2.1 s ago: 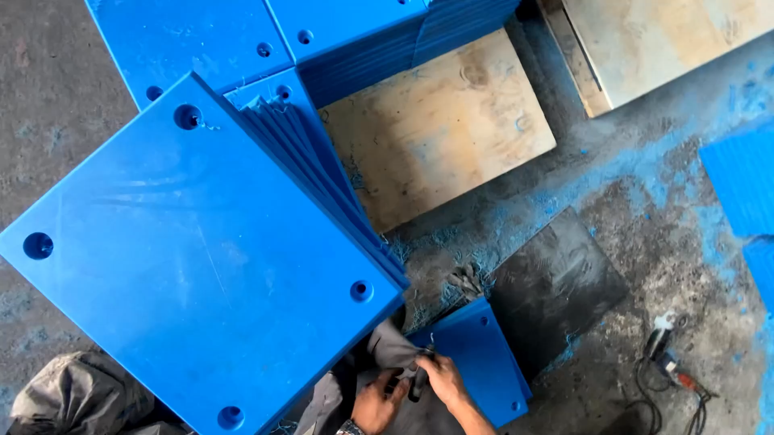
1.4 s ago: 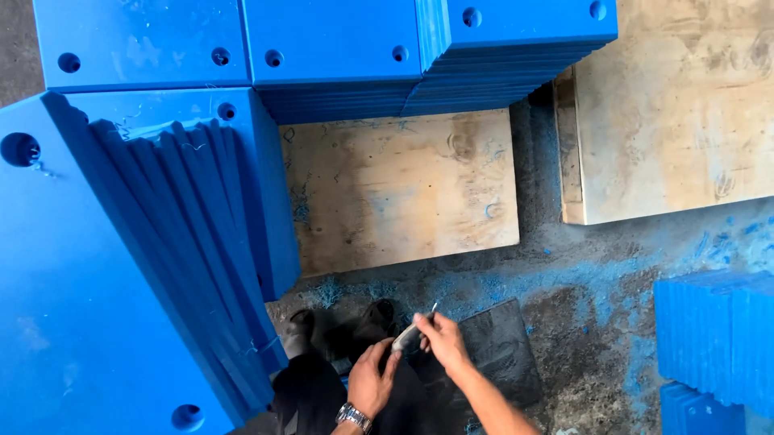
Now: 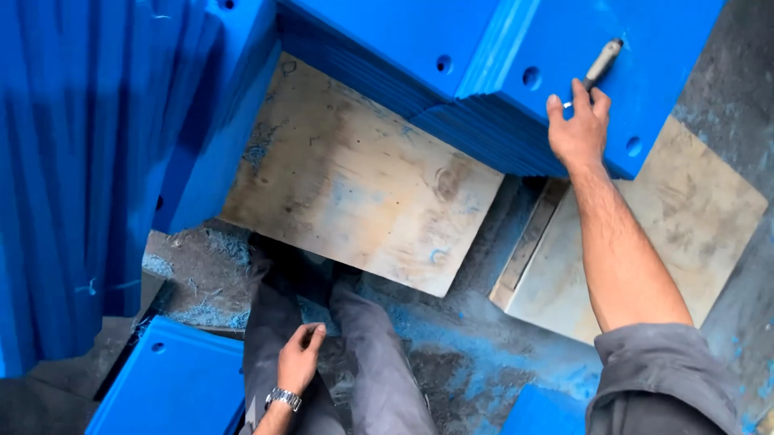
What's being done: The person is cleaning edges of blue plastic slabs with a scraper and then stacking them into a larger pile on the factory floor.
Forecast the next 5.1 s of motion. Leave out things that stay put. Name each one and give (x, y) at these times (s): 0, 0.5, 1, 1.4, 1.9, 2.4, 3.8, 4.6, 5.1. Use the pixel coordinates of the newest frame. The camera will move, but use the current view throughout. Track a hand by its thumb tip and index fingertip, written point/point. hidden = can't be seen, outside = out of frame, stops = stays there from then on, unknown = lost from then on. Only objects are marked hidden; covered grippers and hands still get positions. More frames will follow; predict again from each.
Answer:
pair of blue plastic slabs: outside outside outside outside outside (275, 332) (363, 234) (373, 215) (366, 221)
left hand: (320, 328)/(318, 326) (131, 388)/(141, 366) outside outside outside outside (328, 298)/(328, 292) (315, 269)/(306, 277) (317, 274)/(315, 282)
right hand: (552, 102)/(577, 81) (340, 122)/(347, 97) outside (77, 40)/(153, 24) outside/(107, 79) (401, 208)/(392, 206) (418, 171)/(425, 166) (275, 265)/(289, 255) (284, 238)/(283, 239)

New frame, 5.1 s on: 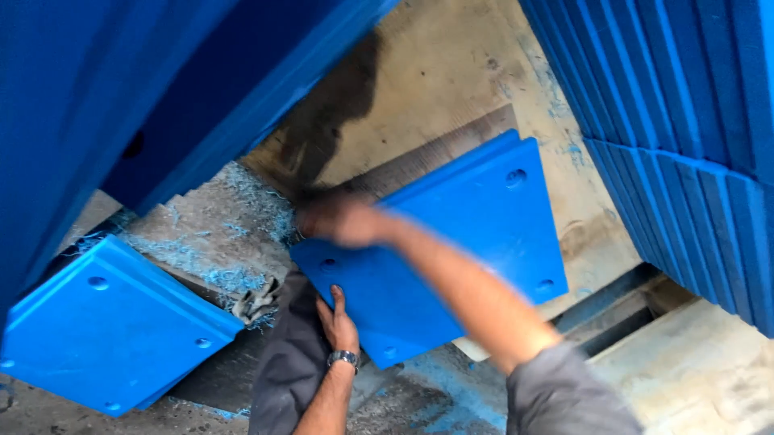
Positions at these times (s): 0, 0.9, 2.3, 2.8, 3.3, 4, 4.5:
pair of blue plastic slabs: (435, 251) (426, 244) (427, 136) (387, 176) stops
left hand: (334, 287)/(324, 286) (326, 292)/(326, 284) (319, 218)/(318, 207) outside outside outside outside
right hand: (311, 231)/(307, 226) (510, 293)/(507, 291) (512, 190)/(522, 191) unknown

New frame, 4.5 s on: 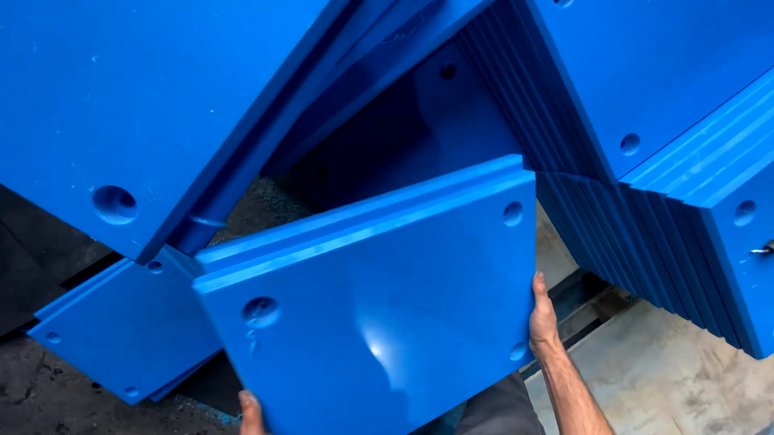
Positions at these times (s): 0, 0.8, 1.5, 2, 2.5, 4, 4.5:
pair of blue plastic slabs: (381, 308) (411, 210) (415, 167) stops
pair of blue plastic slabs: (133, 85) (133, 85) (133, 85) (133, 85) (187, 71) (298, 242) (415, 305)
left hand: (248, 415)/(264, 395) (321, 268)/(327, 266) (354, 236)/(350, 238) (286, 244)/(295, 236) (61, 223)/(90, 194) (129, 344)/(151, 316) (303, 308)/(314, 311)
right hand: (537, 278)/(521, 271) (519, 166)/(518, 188) (518, 182)/(508, 189) (493, 177)/(504, 178) unknown

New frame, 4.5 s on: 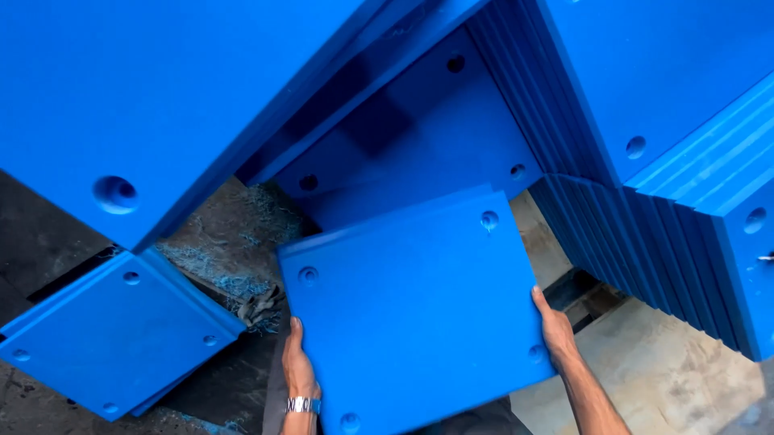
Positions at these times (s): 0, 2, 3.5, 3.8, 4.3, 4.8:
pair of blue plastic slabs: (411, 312) (392, 175) hidden hidden hidden hidden
pair of blue plastic slabs: (151, 79) (127, 42) (411, 201) (423, 184) (425, 167) (445, 87)
pair of blue plastic slabs: hidden hidden (179, 73) (179, 73) (179, 73) (217, 38)
left hand: (293, 320)/(305, 322) (17, 184)/(65, 169) (335, 311)/(336, 301) (332, 258)/(320, 256) (328, 257)/(322, 248) (162, 152)/(80, 156)

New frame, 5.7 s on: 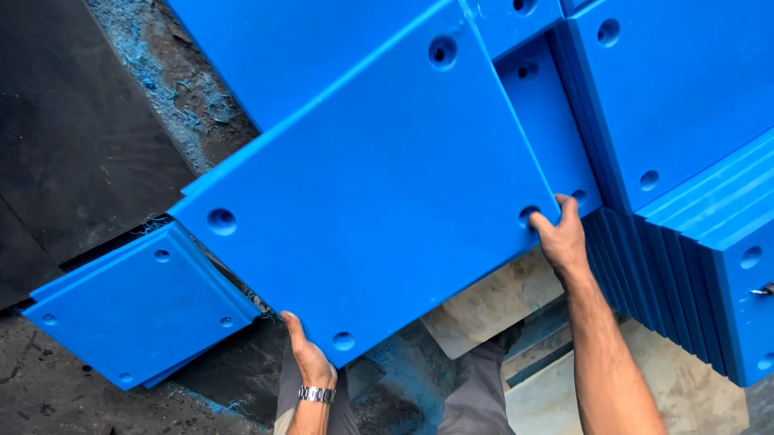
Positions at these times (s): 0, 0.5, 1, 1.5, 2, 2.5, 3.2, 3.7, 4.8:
pair of blue plastic slabs: (375, 187) (421, 249) (456, 186) (461, 183) (473, 180) (436, 272) stops
small bunch of blue plastic slabs: (141, 308) (141, 308) (141, 308) (141, 308) (141, 308) (141, 308) (141, 308) (151, 307) (195, 372)
left hand: (285, 317)/(288, 302) (330, 333)/(333, 324) (366, 259)/(360, 249) (375, 241)/(353, 242) (343, 269)/(344, 259) (284, 372)/(291, 369) (207, 414)/(210, 412) (130, 373)/(117, 383) (107, 389)/(130, 413)
right hand: (532, 215)/(552, 200) (556, 295)/(560, 276) (554, 242)/(548, 244) (555, 234)/(544, 243) (558, 236)/(534, 249) (573, 224)/(552, 231) (293, 350)/(302, 354) (234, 284)/(252, 285) (279, 353)/(297, 364)

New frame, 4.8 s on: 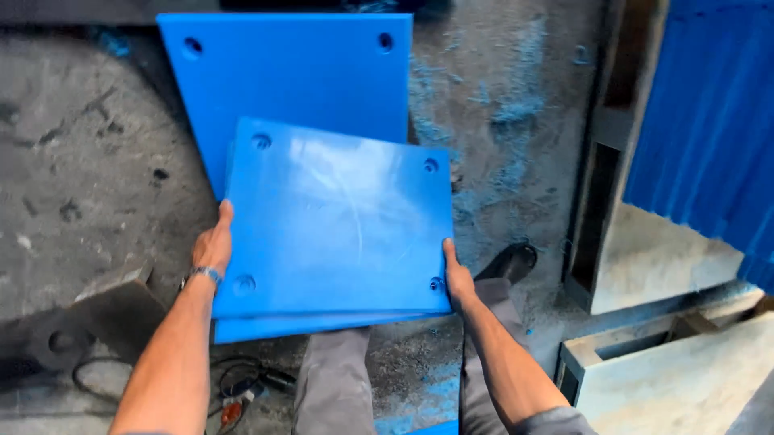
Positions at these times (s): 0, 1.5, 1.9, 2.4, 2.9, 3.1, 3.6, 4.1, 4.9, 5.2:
small bunch of blue plastic slabs: (339, 227) (614, 244) (640, 241) (661, 249) (657, 279) stops
single blue plastic slab: (296, 79) (296, 79) (296, 79) (296, 79) (296, 79) (296, 79) (311, 116) (314, 196) (565, 314) (622, 277)
left hand: (224, 203)/(234, 248) (557, 268)/(539, 256) (619, 258)/(601, 249) (619, 260)/(593, 243) (448, 253)/(440, 251) (330, 222)/(321, 221) (221, 181)/(203, 181) (193, 161)/(198, 178) (483, 292)/(472, 301) (560, 296)/(543, 300)
right hand: (453, 241)/(439, 265) (699, 300)/(692, 308) (709, 298)/(669, 291) (688, 297)/(663, 293) (488, 271)/(484, 281) (420, 216)/(424, 222) (392, 175)/(411, 170) (388, 277)/(413, 278) (646, 395)/(652, 390) (705, 340)/(720, 338)

